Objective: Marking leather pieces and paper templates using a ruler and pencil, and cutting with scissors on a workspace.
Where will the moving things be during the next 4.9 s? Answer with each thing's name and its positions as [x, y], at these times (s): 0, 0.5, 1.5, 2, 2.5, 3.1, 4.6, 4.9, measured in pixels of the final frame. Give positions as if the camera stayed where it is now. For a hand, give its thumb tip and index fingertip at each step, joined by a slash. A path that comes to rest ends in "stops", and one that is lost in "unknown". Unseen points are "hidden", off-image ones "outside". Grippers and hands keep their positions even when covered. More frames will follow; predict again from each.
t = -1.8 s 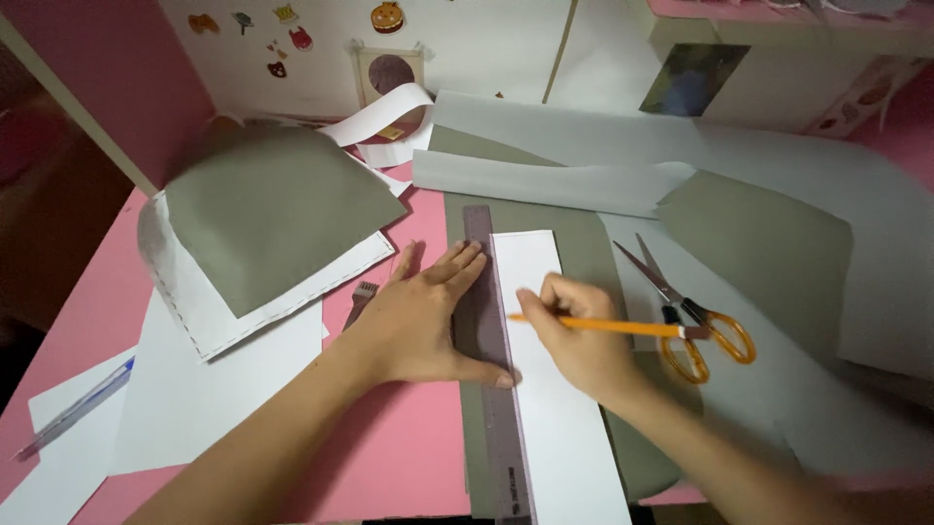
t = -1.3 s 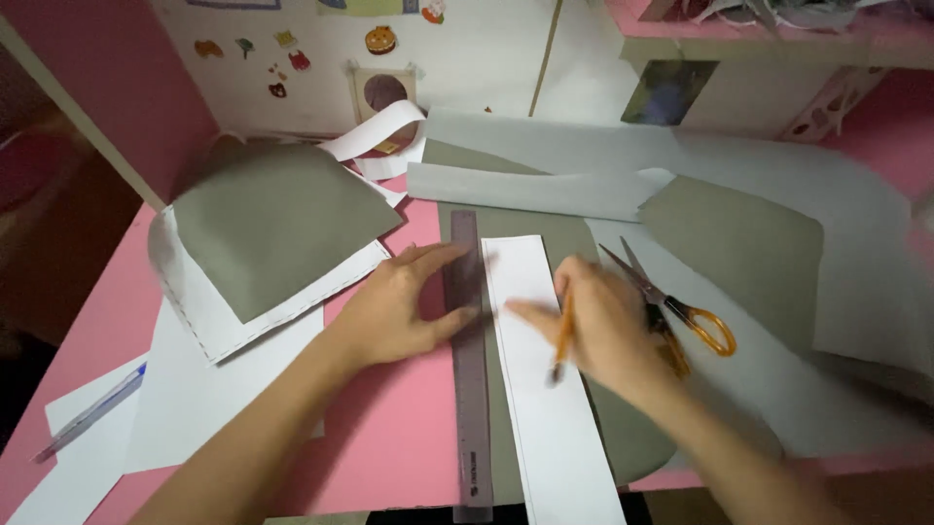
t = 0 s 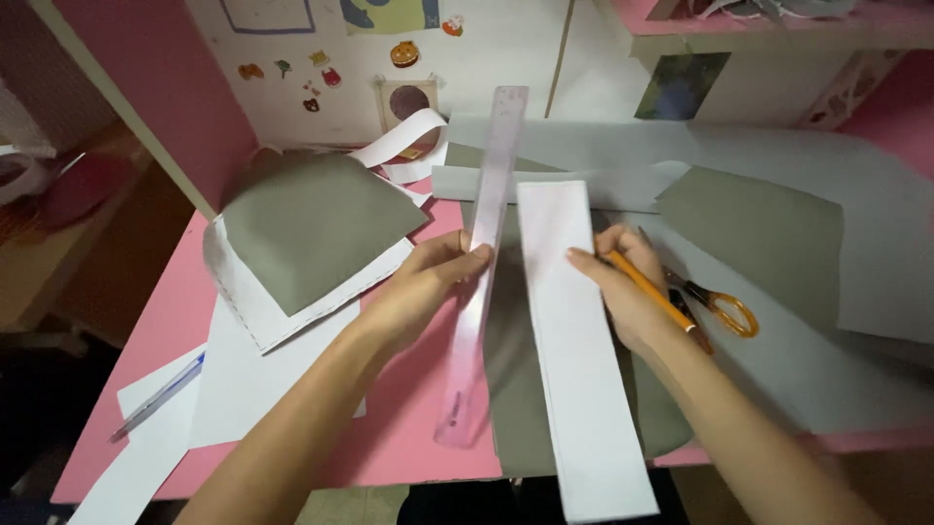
translucent pink ruler: [480, 277] [460, 267] [428, 241] [440, 261] [520, 346] [535, 335] [513, 312] [512, 313]
orange pencil: [652, 295] [636, 308] [661, 300] [734, 295] [806, 337] [619, 234] [600, 232] [599, 232]
white rectangular paper template strip: [579, 343] [539, 341] [507, 319] [594, 264] [658, 286] stops
left hand: [489, 249]/[479, 272] [470, 239]/[471, 238] [431, 205]/[433, 205] [434, 214]/[439, 223] [530, 314]/[524, 337] [544, 326]/[542, 292] [528, 365]/[514, 255] [528, 365]/[511, 255]
right hand: [570, 251]/[607, 252] [533, 299]/[574, 287] [563, 298]/[592, 276] [657, 230]/[686, 235] [764, 285]/[818, 296] [587, 189]/[558, 226] [531, 233]/[559, 251] [530, 234]/[553, 252]

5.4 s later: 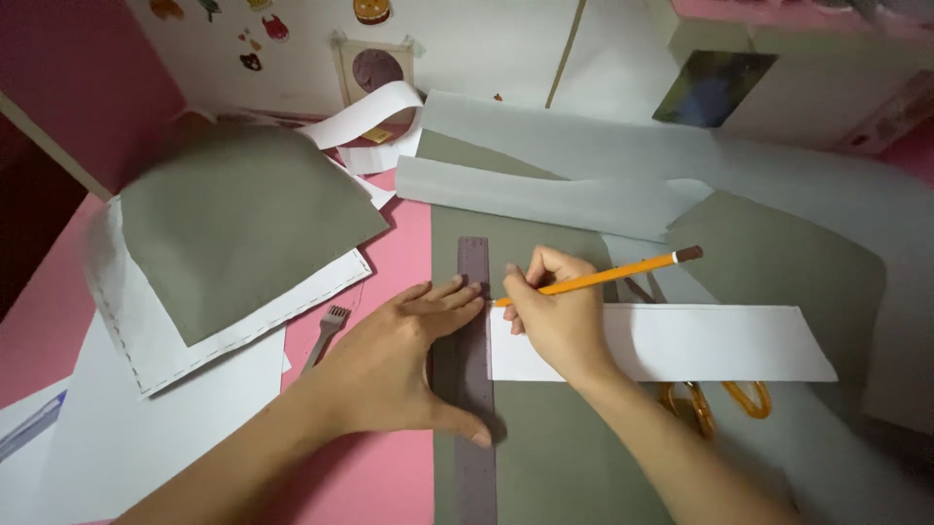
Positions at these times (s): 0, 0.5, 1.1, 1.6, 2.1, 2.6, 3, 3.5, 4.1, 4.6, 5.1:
translucent pink ruler: [474, 382] [473, 389] [456, 407] [447, 342] [452, 346] [331, 359] [374, 372] [317, 334] [488, 414] [532, 415] [503, 365]
orange pencil: [595, 279] [587, 348] [750, 335] [691, 406] [735, 399] outside outside outside [661, 377] [638, 288] [648, 231]
white rectangular paper template strip: [657, 343] [657, 343] [645, 342] [681, 382] [667, 368] [541, 438] [520, 435] [664, 262] [524, 390] [538, 420] [535, 368]
left hand: [486, 451]/[482, 293] [486, 455]/[480, 296] [491, 408]/[487, 282] [452, 383]/[437, 280] [435, 349]/[431, 364] [376, 280]/[406, 274] [413, 273]/[442, 279] [314, 217]/[343, 199] [513, 340]/[471, 234] [586, 481]/[578, 313] [510, 458]/[517, 286]
right hand: [509, 269]/[539, 299] [494, 310]/[530, 341] [690, 249]/[637, 239] [602, 400]/[628, 357] [650, 337]/[645, 341] outside/[464, 524] [458, 464]/[477, 501] [654, 267]/[673, 229] [579, 346]/[585, 327] [576, 243]/[578, 274] [581, 183]/[563, 231]

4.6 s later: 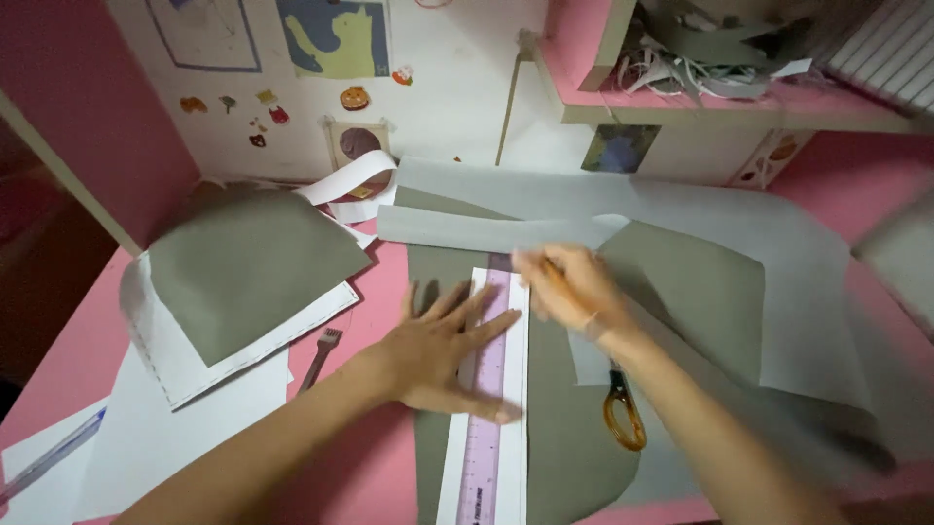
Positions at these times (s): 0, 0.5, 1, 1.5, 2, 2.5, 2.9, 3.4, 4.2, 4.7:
translucent pink ruler: [487, 386] [468, 357] [453, 347] [453, 344] [450, 351] [448, 357] [447, 353] [449, 352] [446, 360] [443, 372]
orange pencil: [566, 292] [575, 251] [576, 237] [567, 259] [560, 255] [557, 257] [556, 253] [553, 254] [544, 261] [520, 283]
left hand: [524, 422]/[521, 312] [475, 427]/[476, 297] [454, 427]/[466, 292] [449, 430]/[466, 290] [448, 432]/[462, 293] [447, 431]/[461, 292] [444, 433]/[459, 293] stops
right hand: [518, 261]/[522, 285] [523, 219]/[513, 256] [529, 217]/[525, 246] [501, 237]/[512, 253] [493, 240]/[517, 263] [490, 241]/[512, 261] [487, 238]/[515, 264] [482, 242]/[507, 268] [475, 248]/[501, 269] [466, 257]/[492, 275]

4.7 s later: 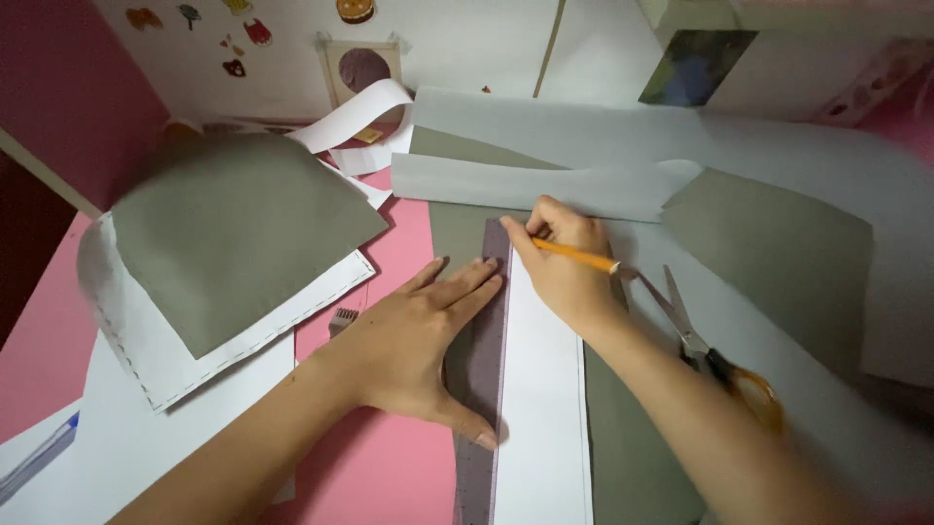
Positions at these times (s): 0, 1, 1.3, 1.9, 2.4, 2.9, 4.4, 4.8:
translucent pink ruler: [486, 372] [481, 414] [473, 426] [463, 402] [473, 391] [533, 399] [503, 395] [505, 404]
orange pencil: [576, 255] [663, 259] [553, 274] [606, 215] [663, 295] [671, 291] [624, 300] [624, 300]
white rectangular paper template strip: [543, 382] [543, 382] [537, 385] [559, 319] [554, 324] stops
left hand: [488, 455]/[501, 275] [491, 494]/[489, 296] [522, 402]/[485, 311] [483, 362]/[437, 271] [494, 323]/[463, 260] [546, 472]/[537, 315] [511, 502]/[514, 323] [512, 500]/[513, 328]
right hand: [506, 221]/[541, 245] [600, 201]/[597, 261] [530, 280]/[573, 267] [572, 181]/[609, 172] [616, 212]/[590, 231] [613, 223]/[572, 267] [524, 300]/[567, 337] [524, 300]/[571, 336]

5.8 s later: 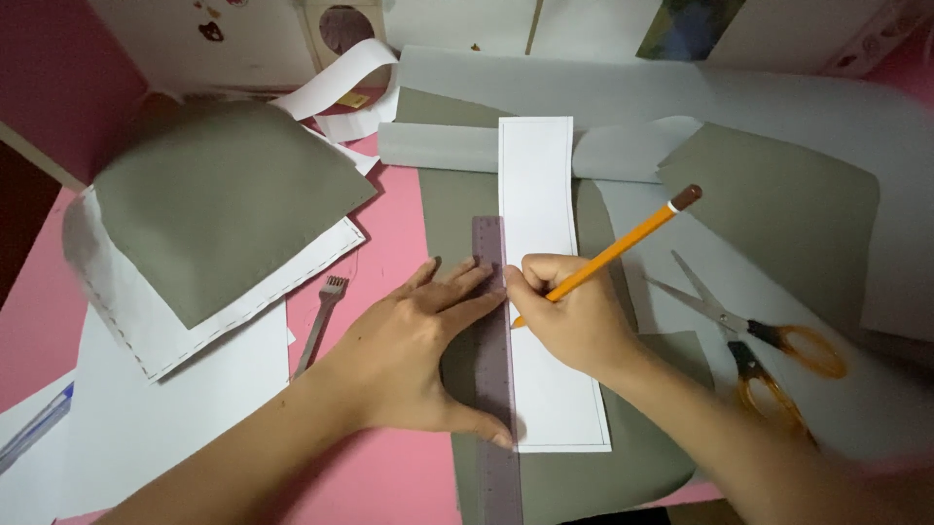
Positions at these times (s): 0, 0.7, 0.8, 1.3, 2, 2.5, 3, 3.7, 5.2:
translucent pink ruler: [493, 367] [492, 376] [494, 377] [495, 379] [492, 360] [421, 326] stops
orange pencil: [604, 258] [594, 270] [598, 299] [602, 353] [651, 208] [640, 156] [644, 159] hidden hidden
white rectangular paper template strip: [544, 280] [544, 280] [544, 280] [544, 280] [544, 280] [544, 280] [543, 281] [585, 263] [522, 361]
left hand: [502, 457]/[509, 283] [502, 456]/[508, 288] [501, 457]/[502, 293] [502, 458]/[502, 293] [502, 457]/[505, 288] [394, 288]/[437, 234] [303, 232]/[319, 197] [403, 229]/[411, 176] outside
right hand: [510, 273]/[557, 303] [501, 293]/[550, 325] [494, 331]/[535, 371] [494, 387]/[560, 418] [563, 165]/[559, 212] [630, 188]/[655, 150] [538, 233]/[563, 185] [631, 141]/[621, 146] [596, 189]/[563, 177]

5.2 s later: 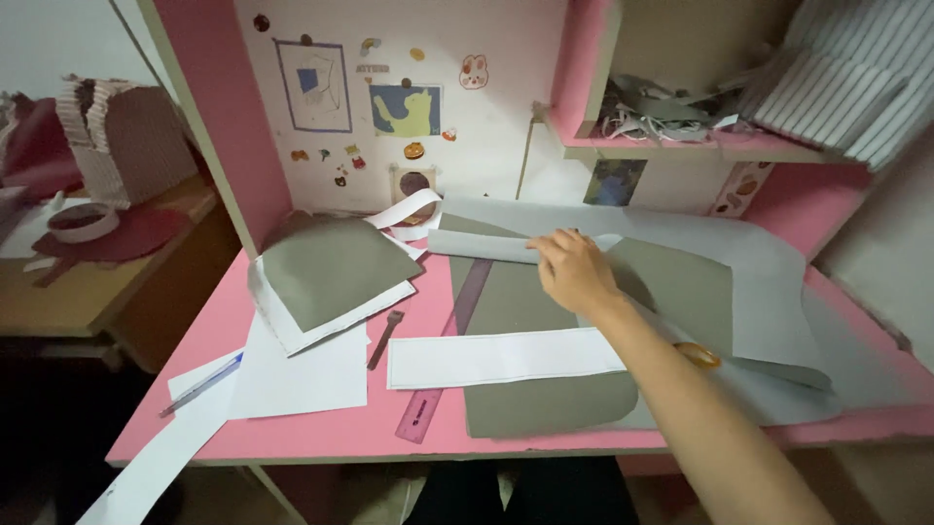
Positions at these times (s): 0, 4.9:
left hand: outside [356, 242]/[341, 241]

